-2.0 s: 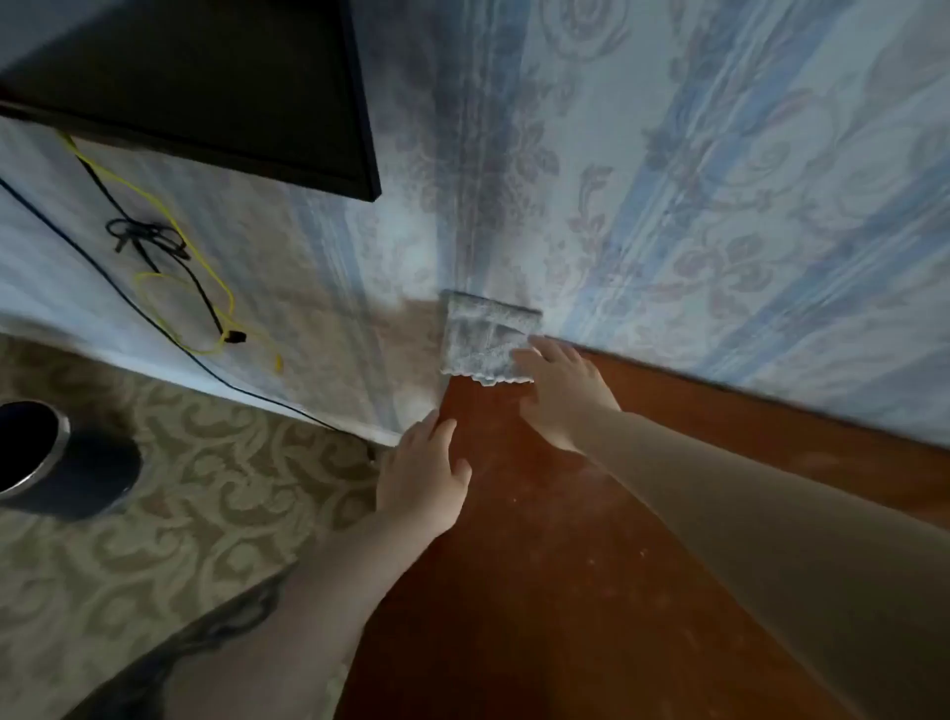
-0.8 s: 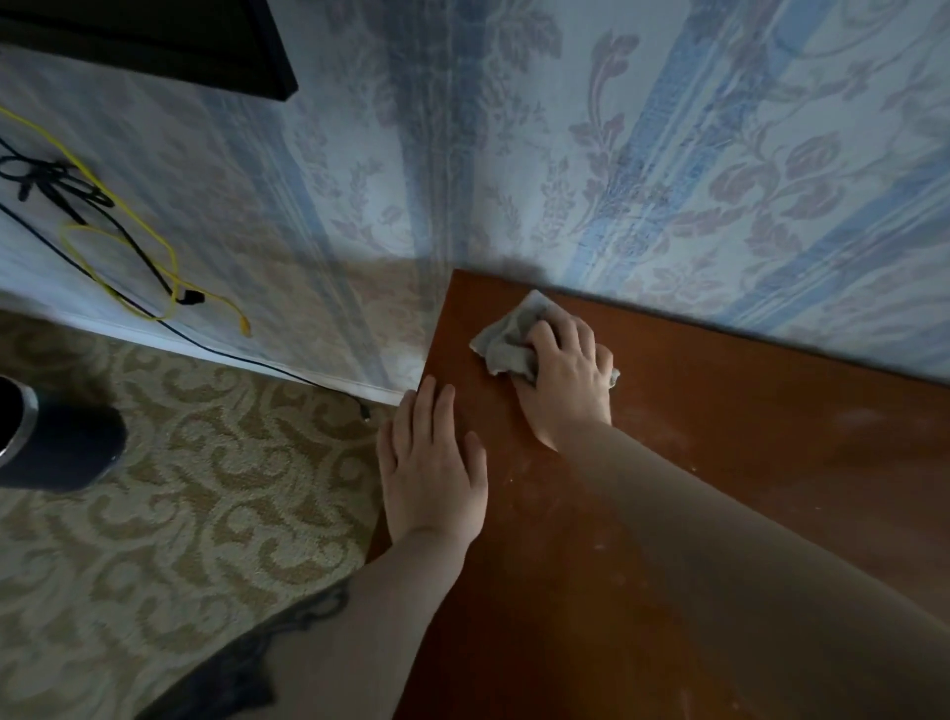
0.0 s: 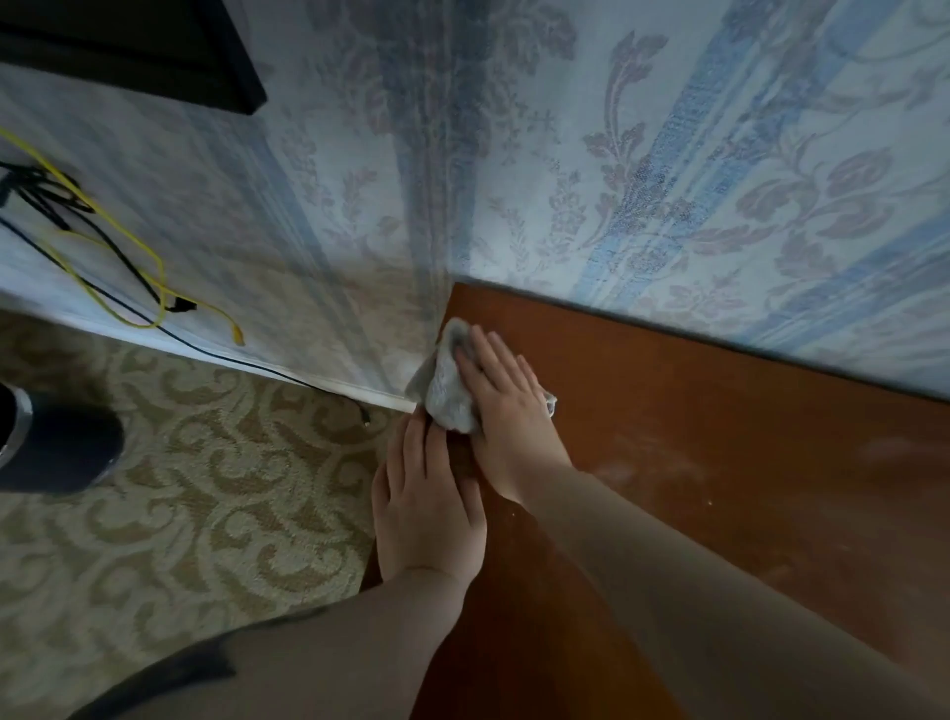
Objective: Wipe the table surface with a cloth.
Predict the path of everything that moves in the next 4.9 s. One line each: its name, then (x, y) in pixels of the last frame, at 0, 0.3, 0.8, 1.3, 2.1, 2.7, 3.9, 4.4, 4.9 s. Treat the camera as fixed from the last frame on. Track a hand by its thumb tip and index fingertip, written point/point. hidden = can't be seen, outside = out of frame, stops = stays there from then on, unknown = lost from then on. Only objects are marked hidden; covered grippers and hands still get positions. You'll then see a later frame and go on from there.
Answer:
light grey cloth: (468, 380) (528, 320) (503, 338) (461, 430) (535, 348) (483, 376) (475, 358) (452, 437) (452, 483)
left hand: (458, 472)/(435, 423) (457, 465)/(438, 416) (456, 463)/(438, 412) (409, 516)/(396, 468) (388, 465)/(403, 457) (457, 477)/(441, 428) (436, 469)/(420, 419) (373, 570)/(367, 531) (372, 561)/(367, 532)
right hand: (478, 402)/(462, 329) (538, 352)/(529, 295) (501, 363)/(489, 297) (466, 460)/(445, 388) (539, 369)/(541, 293) (491, 404)/(451, 343) (465, 382)/(451, 315) (451, 460)/(420, 399) (487, 494)/(424, 453)

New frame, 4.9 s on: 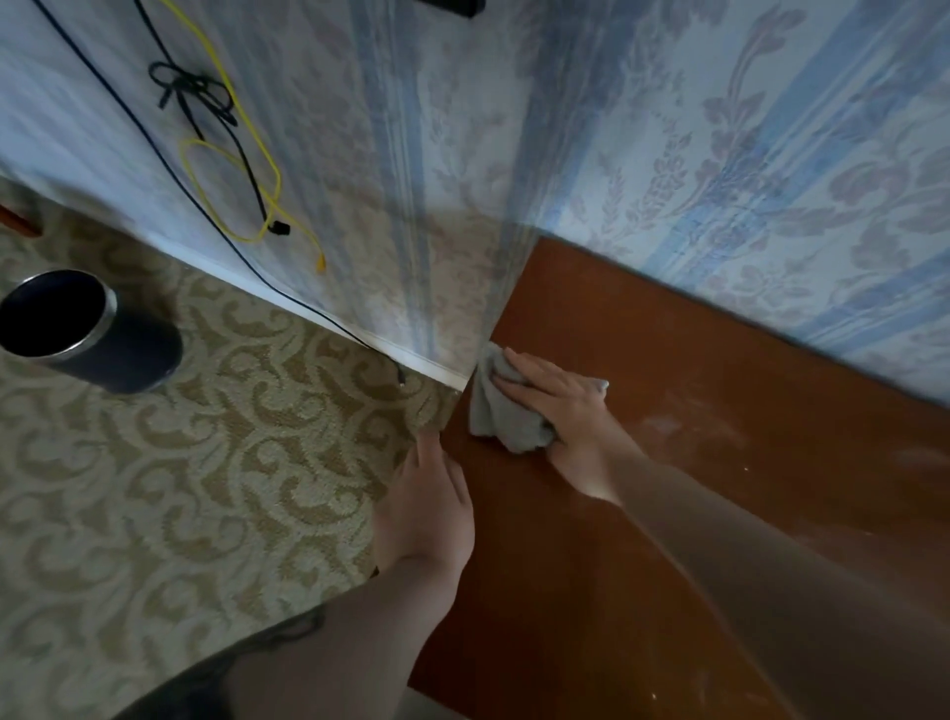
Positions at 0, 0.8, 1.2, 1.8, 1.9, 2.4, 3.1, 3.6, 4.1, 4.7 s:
light grey cloth: (520, 398) (500, 405) (501, 398) (491, 467) (516, 441) (520, 415) (516, 468) (515, 452) (534, 443) (505, 469)
left hand: (439, 449)/(434, 429) (451, 478)/(434, 441) (450, 473)/(431, 428) (462, 487)/(431, 428) (451, 474)/(429, 425) (450, 473)/(430, 426) (450, 477)/(431, 430) (441, 475)/(430, 428) (439, 471)/(430, 433) (441, 471)/(431, 449)
right hand: (544, 419)/(497, 371) (483, 421)/(482, 354) (496, 424)/(487, 361) (497, 505)/(477, 432) (528, 473)/(511, 404) (515, 439)/(517, 371) (508, 491)/(494, 434) (511, 465)/(497, 411) (528, 445)/(519, 399) (455, 476)/(447, 427)

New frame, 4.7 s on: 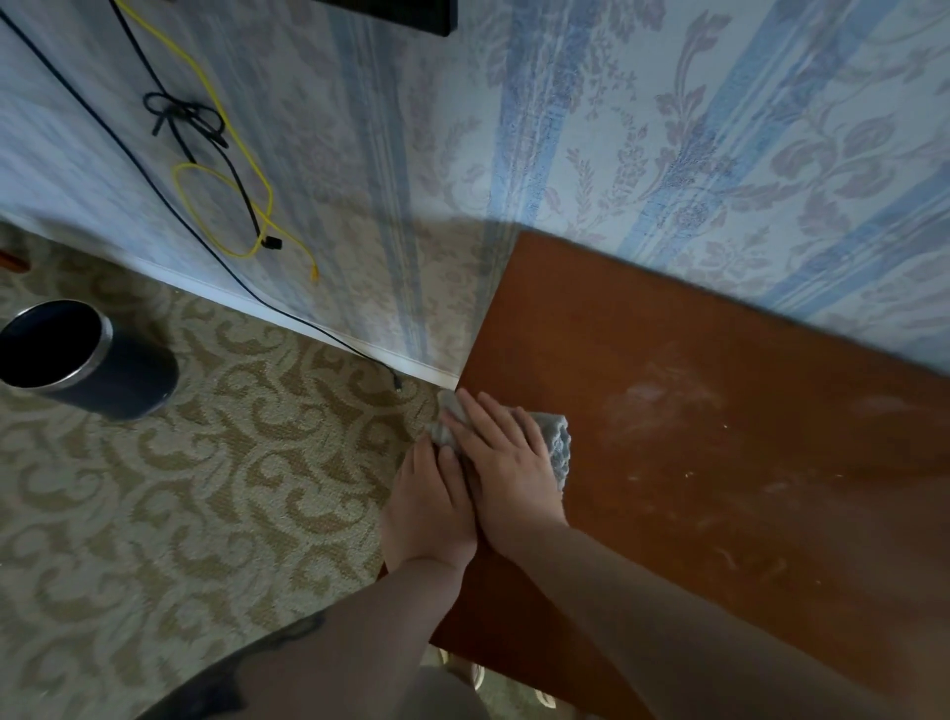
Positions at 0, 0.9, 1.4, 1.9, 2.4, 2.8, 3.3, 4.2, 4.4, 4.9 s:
light grey cloth: (505, 441) (486, 519) (489, 544) (509, 508) (532, 533) (614, 578) (680, 596) (697, 609) (690, 672) (709, 649)
left hand: (446, 447)/(435, 431) (411, 500)/(419, 497) (400, 496)/(414, 516) (414, 499)/(414, 481) (430, 520)/(438, 473) (542, 564)/(549, 513) (576, 558)/(565, 505) stops
right hand: (459, 451)/(447, 409) (467, 545)/(439, 496) (491, 577)/(453, 528) (512, 521)/(488, 481) (522, 554)/(522, 499) (603, 608)/(601, 543) (664, 615)/(681, 561) (658, 634)/(683, 571) (688, 712)/(662, 639) (705, 682)/(688, 612)

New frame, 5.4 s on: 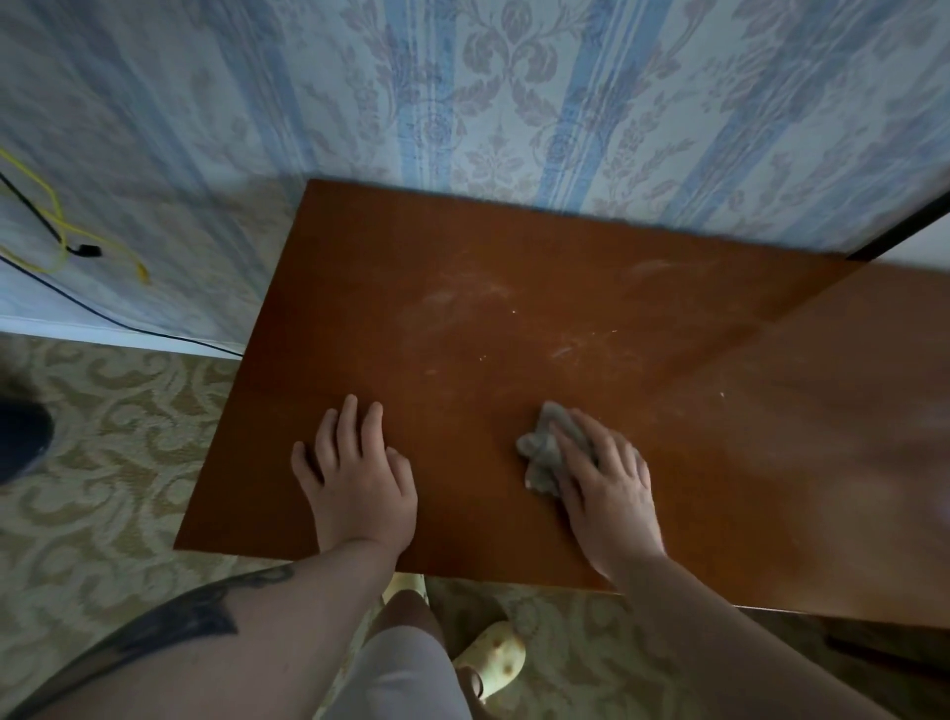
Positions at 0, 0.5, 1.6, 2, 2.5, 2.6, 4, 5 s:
light grey cloth: (558, 450) (574, 420) (523, 420) (584, 423) (561, 426) (491, 447) (421, 431) (474, 363)
left hand: (386, 452)/(371, 415) (386, 448)/(373, 414) (387, 447)/(373, 413) (387, 454)/(374, 417) (386, 451)/(373, 414) (385, 452)/(374, 415) (349, 392)/(339, 358) (350, 394)/(339, 360)
right hand: (561, 468)/(556, 426) (575, 436)/(582, 401) (509, 447)/(522, 405) (567, 446)/(582, 414) (535, 447)/(556, 410) (476, 477)/(481, 429) (427, 457)/(399, 416) (479, 388)/(468, 343)

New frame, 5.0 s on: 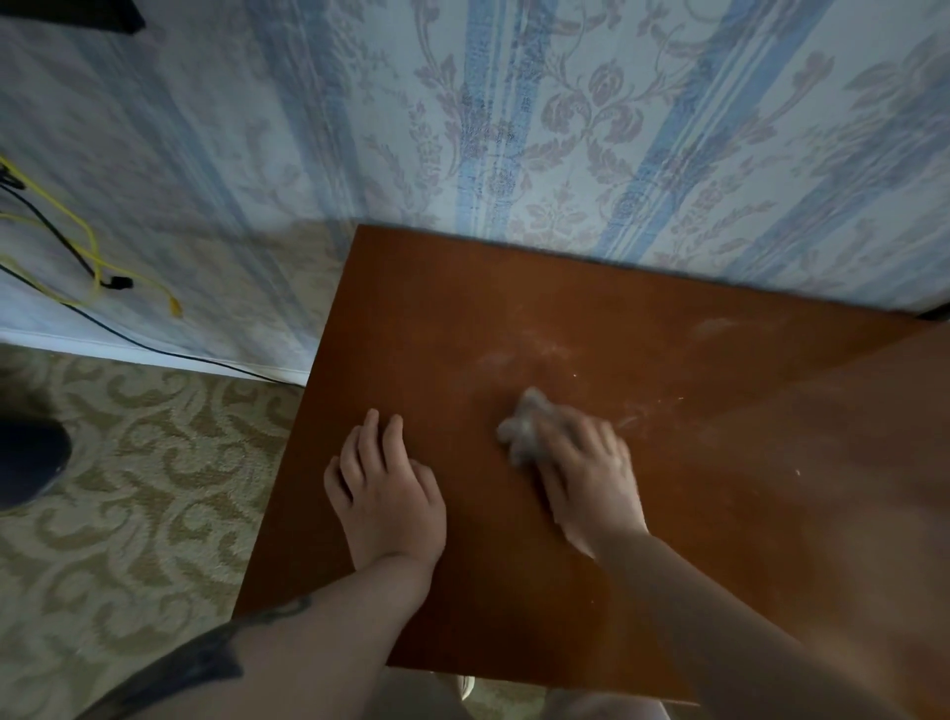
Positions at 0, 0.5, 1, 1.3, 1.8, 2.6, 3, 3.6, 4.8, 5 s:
light grey cloth: (536, 432) (539, 419) (555, 393) (457, 437) (484, 453) (536, 439) (599, 392) (563, 424) (572, 328) (515, 362)
left hand: (406, 465)/(394, 425) (407, 465)/(394, 427) (404, 462)/(394, 425) (409, 460)/(393, 427) (410, 467)/(395, 428) (478, 428)/(479, 392) (478, 428)/(479, 394) (476, 430)/(477, 395) (457, 421)/(429, 370) (459, 422)/(431, 374)
right hand: (541, 459)/(530, 411) (535, 436)/(536, 395) (549, 406)/(564, 368) (469, 462)/(443, 414) (502, 485)/(478, 426) (539, 465)/(526, 408) (594, 419)/(606, 368) (577, 445)/(548, 404) (564, 340)/(579, 305) (530, 379)/(509, 343)

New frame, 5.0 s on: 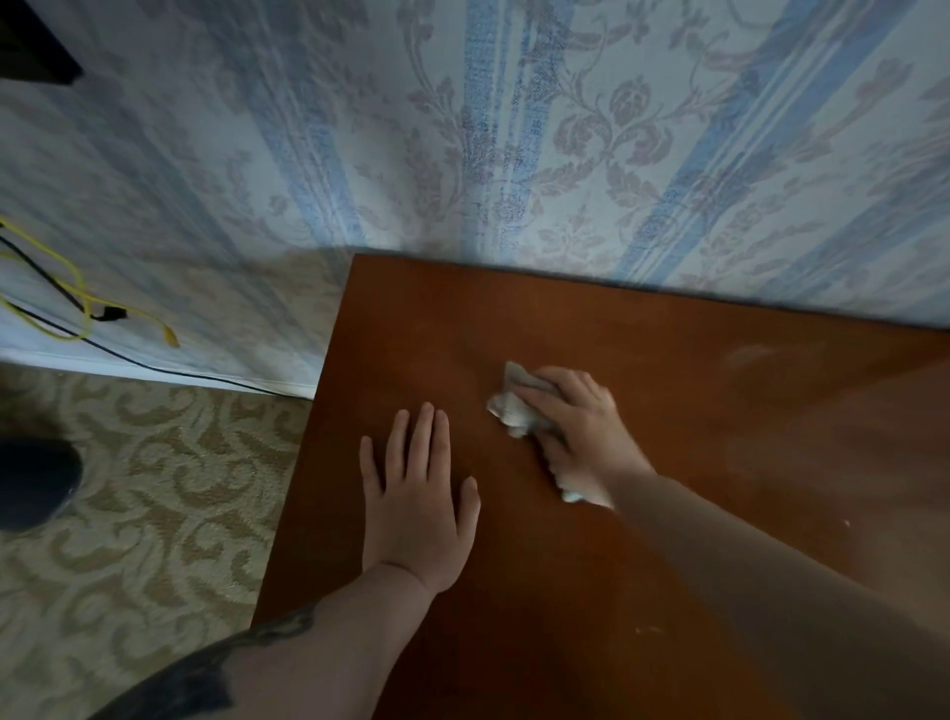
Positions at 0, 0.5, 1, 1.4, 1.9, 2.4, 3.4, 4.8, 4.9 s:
light grey cloth: (528, 405) (529, 395) (512, 435) (469, 526) (530, 491) (453, 490) (457, 509) (555, 324) (527, 311)
left hand: (469, 477)/(437, 421) (467, 478)/(439, 421) (421, 457)/(411, 407) (399, 467)/(413, 424) (390, 448)/(402, 408) (367, 434)/(385, 406) (335, 465)/(338, 415) (392, 418)/(361, 381) (392, 420)/(361, 381)
right hand: (546, 424)/(522, 384) (547, 418)/(522, 371) (536, 456)/(499, 417) (490, 551)/(455, 504) (534, 527)/(528, 470) (466, 512)/(443, 456) (478, 543)/(449, 492) (557, 339)/(563, 299) (516, 325)/(535, 283)

